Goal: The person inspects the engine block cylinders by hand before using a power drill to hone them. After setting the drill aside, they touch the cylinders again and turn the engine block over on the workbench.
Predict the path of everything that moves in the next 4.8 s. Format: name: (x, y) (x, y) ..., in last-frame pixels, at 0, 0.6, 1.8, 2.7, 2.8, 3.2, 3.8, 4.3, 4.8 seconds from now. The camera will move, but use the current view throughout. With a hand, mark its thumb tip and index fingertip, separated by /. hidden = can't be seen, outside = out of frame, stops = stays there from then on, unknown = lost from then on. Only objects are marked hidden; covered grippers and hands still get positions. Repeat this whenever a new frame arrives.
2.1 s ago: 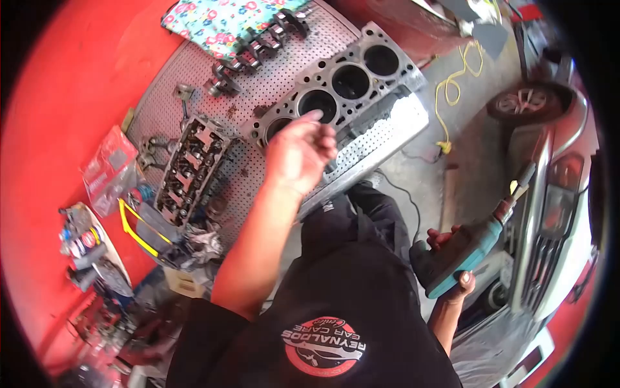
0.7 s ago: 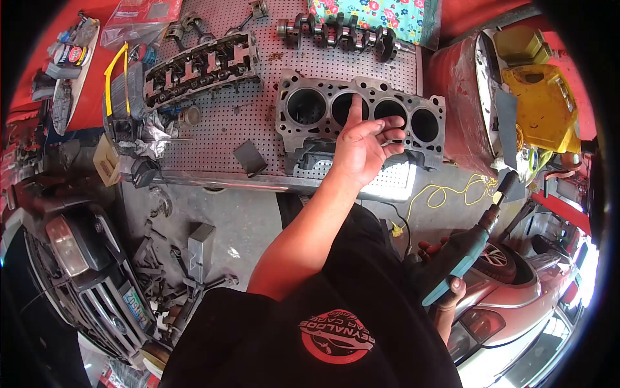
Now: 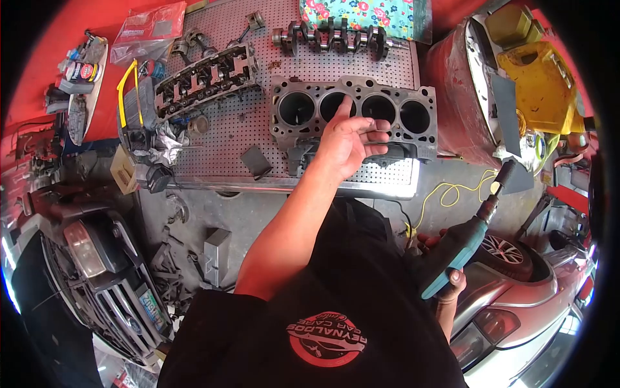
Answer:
teal power drill with sanding attachment: (455, 250) (458, 249) (458, 245) (401, 308) (388, 313) (362, 321) (348, 325) (292, 210) (248, 262)
left hand: (369, 121)/(348, 98) (342, 148)/(339, 122) (293, 114)/(320, 102) (342, 93)/(383, 67) (341, 92)/(383, 68) (345, 96)/(387, 75) (350, 93)/(399, 84) (284, 250)/(301, 195) (254, 279)/(250, 235)
right hand: (455, 272)/(441, 227) (457, 269)/(444, 226) (461, 260)/(445, 225) (393, 324)/(404, 283) (377, 328)/(391, 288) (350, 335)/(369, 298) (333, 337)/(354, 303) (257, 246)/(323, 198) (349, 103)/(352, 74)

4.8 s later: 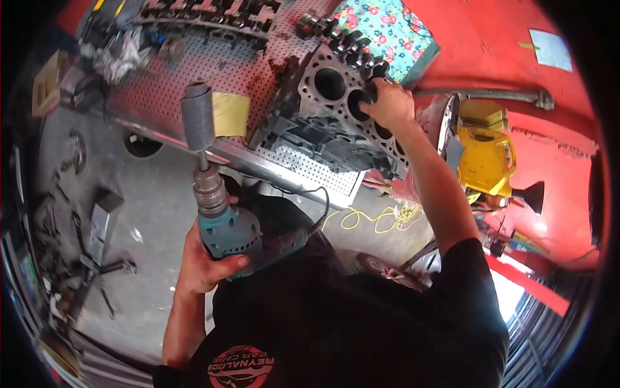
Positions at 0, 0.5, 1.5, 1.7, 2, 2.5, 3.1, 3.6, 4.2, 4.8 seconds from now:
teal power drill with sanding attachment: (231, 236) (238, 302) (242, 333) (263, 315) (263, 280) (379, 89) (388, 88) (416, 86) (426, 84) (407, 90)
left hand: (248, 261)/(231, 198) (257, 317)/(228, 277) (264, 347)/(223, 310) (292, 331)/(249, 287) (290, 303)/(250, 245) (406, 155)/(345, 42) (369, 151)/(357, 106) (423, 116)/(409, 103) (442, 110)/(433, 106) (418, 116)/(416, 114)
right hand: (362, 107)/(377, 87) (390, 125)/(370, 99) (352, 86)/(346, 85) (373, 75)/(369, 77) (385, 76)/(381, 77) (430, 87)/(343, 54) (425, 117)/(365, 64) (423, 109)/(397, 66) (429, 107)/(407, 65) (412, 109)/(384, 70)

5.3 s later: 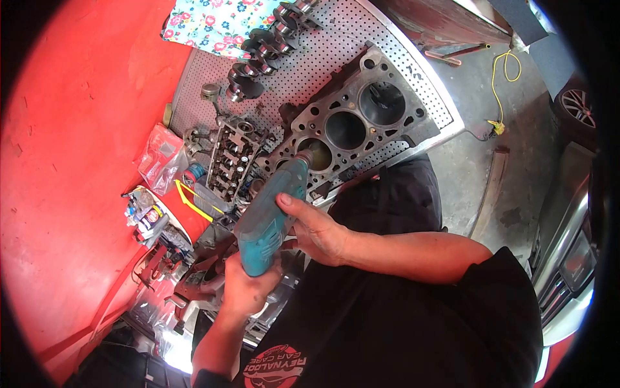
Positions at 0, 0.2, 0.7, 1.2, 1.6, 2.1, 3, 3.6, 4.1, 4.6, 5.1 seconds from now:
teal power drill with sanding attachment: (267, 213) (264, 219) (266, 224) (266, 222) (269, 221) (277, 212) (273, 220) (269, 221) (279, 209) (292, 190) (296, 176)
left hand: (277, 265)/(277, 258) (275, 272)/(277, 262) (278, 277)/(279, 266) (278, 275)/(278, 266) (281, 272)/(280, 263) (286, 263)/(288, 256) (284, 271)/(287, 260) (279, 274)/(281, 261) (289, 259)/(289, 252) (300, 234)/(299, 224) (301, 223)/(301, 212)
right hand: (283, 195)/(260, 203) (283, 195)/(257, 210) (280, 203)/(262, 210) (281, 202)/(262, 211) (284, 200)/(264, 209) (291, 190)/(268, 204) (287, 200)/(266, 215) (281, 201)/(265, 217) (292, 185)/(272, 206) (283, 203)/(275, 207) (272, 209)/(276, 204)

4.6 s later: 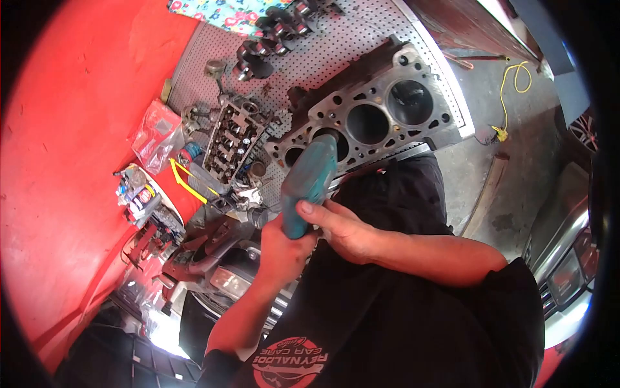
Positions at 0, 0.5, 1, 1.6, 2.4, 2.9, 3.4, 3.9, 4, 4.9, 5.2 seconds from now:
teal power drill with sanding attachment: (308, 182) (312, 167) (319, 162) (298, 191) (297, 201) (302, 191) (307, 180) (313, 170) (313, 168) (309, 175) (301, 190)
left hand: (312, 229)/(311, 218) (313, 217)/(312, 205) (315, 210)/(316, 204) (300, 242)/(298, 231) (293, 272)/(287, 259) (306, 253)/(296, 236) (312, 236)/(306, 236) (317, 222)/(312, 219) (318, 219)/(312, 216) (313, 227)/(307, 223) (305, 246)/(296, 238)
right hand: (305, 199)/(286, 199) (288, 203)/(287, 195) (298, 188)/(291, 191) (279, 247)/(276, 232) (255, 282)/(245, 239) (267, 255)/(260, 222) (280, 228)/(275, 201) (288, 204)/(284, 179) (289, 200)/(285, 175) (281, 213)/(279, 187) (268, 239)/(264, 214)

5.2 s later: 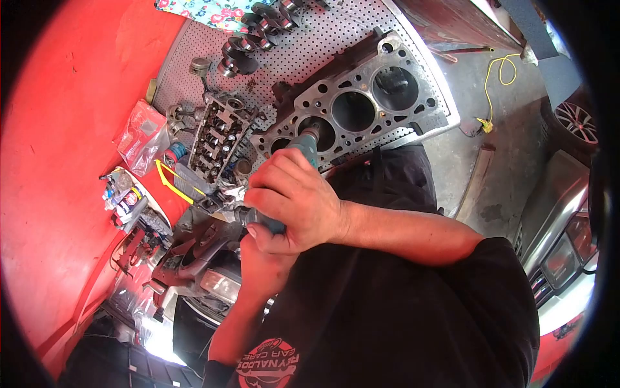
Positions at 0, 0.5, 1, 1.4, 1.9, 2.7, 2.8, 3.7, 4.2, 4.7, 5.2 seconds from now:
teal power drill with sanding attachment: (289, 177) (283, 183) (284, 176) (289, 170) (299, 157) (285, 183) (285, 186) (293, 168) (301, 155) (301, 158) (283, 187)
left hand: (295, 235)/(285, 228) (285, 254)/(271, 238) (287, 244)/(275, 230) (295, 233)/(286, 228) (306, 207)/(300, 206) (288, 246)/(278, 240) (287, 253)/(275, 247) (301, 226)/(291, 220) (308, 208)/(301, 205) (308, 212)/(301, 209) (288, 254)/(277, 247)
right hand: (257, 227)/(251, 200) (245, 255)/(232, 227) (251, 243)/(240, 215) (258, 225)/(252, 197) (275, 188)/(272, 163) (251, 244)/(240, 217) (251, 254)/(238, 227) (266, 216)/(260, 190) (277, 187)/(274, 164) (275, 190)/(273, 167) (249, 253)/(238, 227)

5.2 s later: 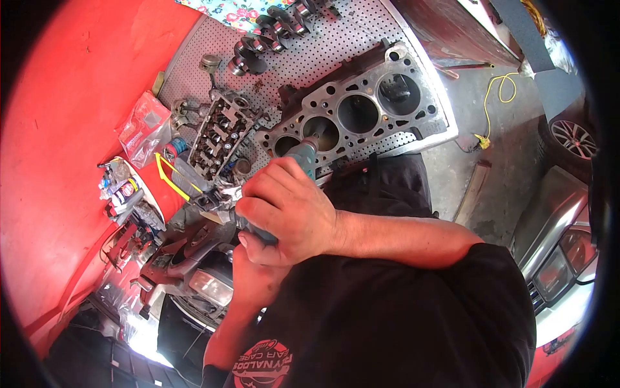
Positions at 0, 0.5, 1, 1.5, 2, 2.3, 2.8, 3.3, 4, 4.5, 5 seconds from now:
teal power drill with sanding attachment: (289, 178) (289, 174) (300, 168) (254, 233) (242, 226) (264, 197) (282, 199) (279, 245) (286, 186) (287, 174) (279, 191)
left hand: (287, 246)/(276, 240) (287, 244)/(277, 237) (299, 229)/(293, 221) (266, 274)/(263, 261) (264, 240)/(267, 219) (276, 216)/(278, 194) (288, 220)/(296, 200) (302, 264)/(299, 237) (296, 203)/(297, 191) (300, 191)/(303, 192) (269, 190)/(245, 188)
right hand: (250, 239)/(244, 210) (249, 238)/(241, 207) (268, 216)/(263, 194) (237, 290)/(231, 285) (246, 254)/(235, 245) (329, 210)/(332, 199) (389, 201)/(393, 192) (277, 255)/(284, 236) (281, 183)/(289, 172) (282, 177)/(295, 169) (336, 200)/(333, 190)

